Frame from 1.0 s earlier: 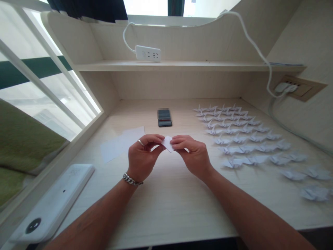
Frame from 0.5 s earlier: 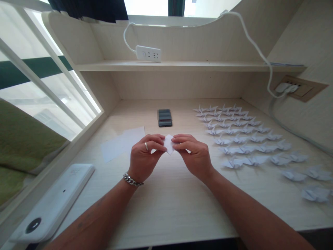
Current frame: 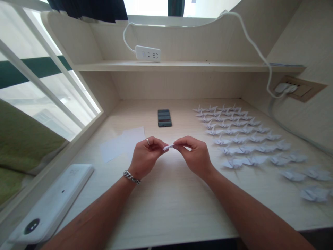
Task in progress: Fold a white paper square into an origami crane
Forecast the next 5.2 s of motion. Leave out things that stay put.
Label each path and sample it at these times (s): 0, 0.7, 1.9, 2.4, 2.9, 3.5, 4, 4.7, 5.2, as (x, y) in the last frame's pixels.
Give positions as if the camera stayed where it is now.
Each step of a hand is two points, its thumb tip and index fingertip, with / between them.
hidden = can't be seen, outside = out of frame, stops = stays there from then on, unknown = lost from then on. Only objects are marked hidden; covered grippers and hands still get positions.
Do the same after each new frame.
partly folded white origami paper: (169, 147) (170, 151) (171, 156) (170, 156) (170, 158) (171, 159) (172, 155) (169, 157) (169, 154)
left hand: (169, 149)/(165, 149) (168, 143)/(167, 146) (170, 153)/(170, 152) (168, 153)/(169, 151) (166, 153)/(168, 152) (169, 156)/(168, 156) (166, 148)/(169, 146) (171, 149)/(168, 144) (165, 142)/(166, 138)
right hand: (175, 146)/(174, 144) (170, 148)/(172, 148) (171, 154)/(170, 151) (172, 154)/(171, 150) (171, 156)/(170, 150) (170, 155)/(169, 155) (172, 150)/(171, 149) stops

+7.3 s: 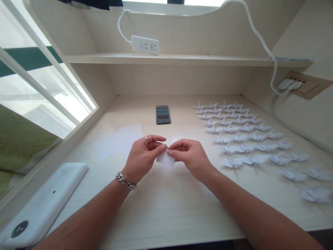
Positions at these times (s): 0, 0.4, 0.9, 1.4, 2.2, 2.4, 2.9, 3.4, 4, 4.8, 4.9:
partly folded white origami paper: (166, 158) (165, 158) (166, 157) (165, 158) (165, 156) (165, 155) (163, 154) (161, 152) (162, 151) (166, 152) (166, 153)
left hand: (170, 145)/(166, 141) (171, 149)/(164, 141) (167, 144)/(166, 139) (168, 146)/(165, 141) (169, 148)/(163, 142) (169, 146)/(160, 141) (167, 143)/(156, 138) (164, 142)/(154, 138) (165, 141)/(154, 138) (166, 141)/(163, 139) (169, 144)/(165, 148)
right hand: (167, 152)/(170, 150) (167, 153)/(169, 153) (168, 154)/(169, 153) (168, 154)/(168, 154) (169, 153)/(169, 159) (169, 152)/(170, 159) (168, 151)/(169, 159) (168, 154)/(166, 157) (168, 149)/(168, 156) stops

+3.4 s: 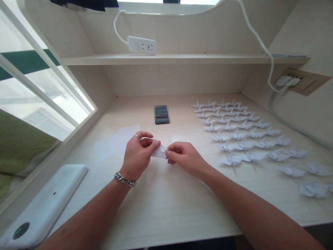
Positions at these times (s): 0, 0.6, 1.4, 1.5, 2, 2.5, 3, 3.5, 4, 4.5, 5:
partly folded white origami paper: (159, 151) (160, 151) (164, 151) (164, 153) (166, 157) (163, 154) (157, 146) (169, 158) (171, 151) (163, 143) (167, 144)
left hand: (162, 141)/(152, 138) (163, 141)/(152, 138) (164, 141)/(161, 139) (167, 143)/(164, 147) (169, 146)/(166, 151) (166, 145)/(163, 148) (158, 137)/(154, 139) (169, 152)/(169, 157) (164, 145)/(165, 150) (170, 147)/(166, 145) (168, 149)/(168, 145)
right hand: (167, 154)/(165, 157) (167, 148)/(167, 156) (168, 149)/(168, 154) (168, 150)/(168, 155) (170, 153)/(171, 157) (170, 149)/(168, 152) (172, 149)/(171, 153) (170, 152)/(170, 155) (175, 144)/(176, 147) (169, 147)/(169, 153) (171, 145)/(174, 145)

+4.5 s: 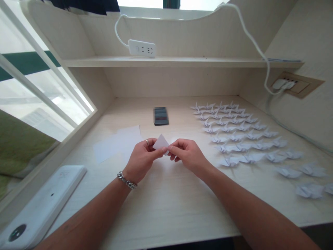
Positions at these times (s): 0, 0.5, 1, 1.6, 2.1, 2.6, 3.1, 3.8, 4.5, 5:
partly folded white origami paper: (162, 144) (166, 145) (168, 148) (166, 153) (166, 152) (166, 154) (167, 150) (166, 153) stops
left hand: (169, 148)/(165, 146) (167, 150)/(167, 147) (171, 149)/(169, 148) (167, 149)/(165, 147) (165, 150)/(164, 150) (168, 152)/(168, 148) (163, 145)/(165, 141) (170, 153)/(169, 153) (169, 153)/(168, 153) (169, 150)/(171, 151)
right hand: (168, 148)/(169, 154) (170, 146)/(173, 147) (171, 148)/(171, 147) (171, 151)/(171, 148) (173, 150)/(172, 147) (173, 151)/(171, 148) (174, 148)/(174, 147) (172, 151)/(171, 147) stops

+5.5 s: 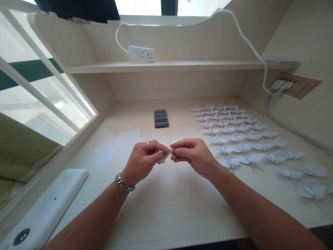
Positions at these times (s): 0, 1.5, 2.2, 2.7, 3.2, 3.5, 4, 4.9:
partly folded white origami paper: (166, 156) (166, 155) (164, 154) (168, 149) (168, 146) (169, 144) (168, 143) (165, 151)
left hand: (169, 152)/(170, 154) (165, 153)/(170, 149) (167, 147)/(167, 146) (171, 156)/(167, 143) (170, 153)/(163, 145) (171, 150)/(170, 149) (171, 148)/(168, 147) (166, 144)/(166, 141)
right hand: (173, 152)/(170, 147) (171, 151)/(171, 150) (168, 151)/(168, 152) (172, 146)/(172, 147) (173, 144)/(173, 144) (173, 143)/(174, 142) (173, 142)/(174, 141) (169, 147)/(168, 148)

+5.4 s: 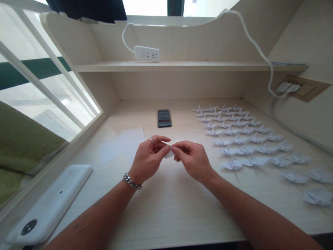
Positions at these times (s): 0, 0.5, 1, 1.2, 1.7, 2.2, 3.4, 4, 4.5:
left hand: (173, 147)/(170, 142) (171, 145)/(166, 141) (172, 147)/(170, 149) stops
right hand: (172, 148)/(170, 149) (172, 148)/(171, 148) (171, 151)/(172, 150) (174, 147)/(174, 152) stops

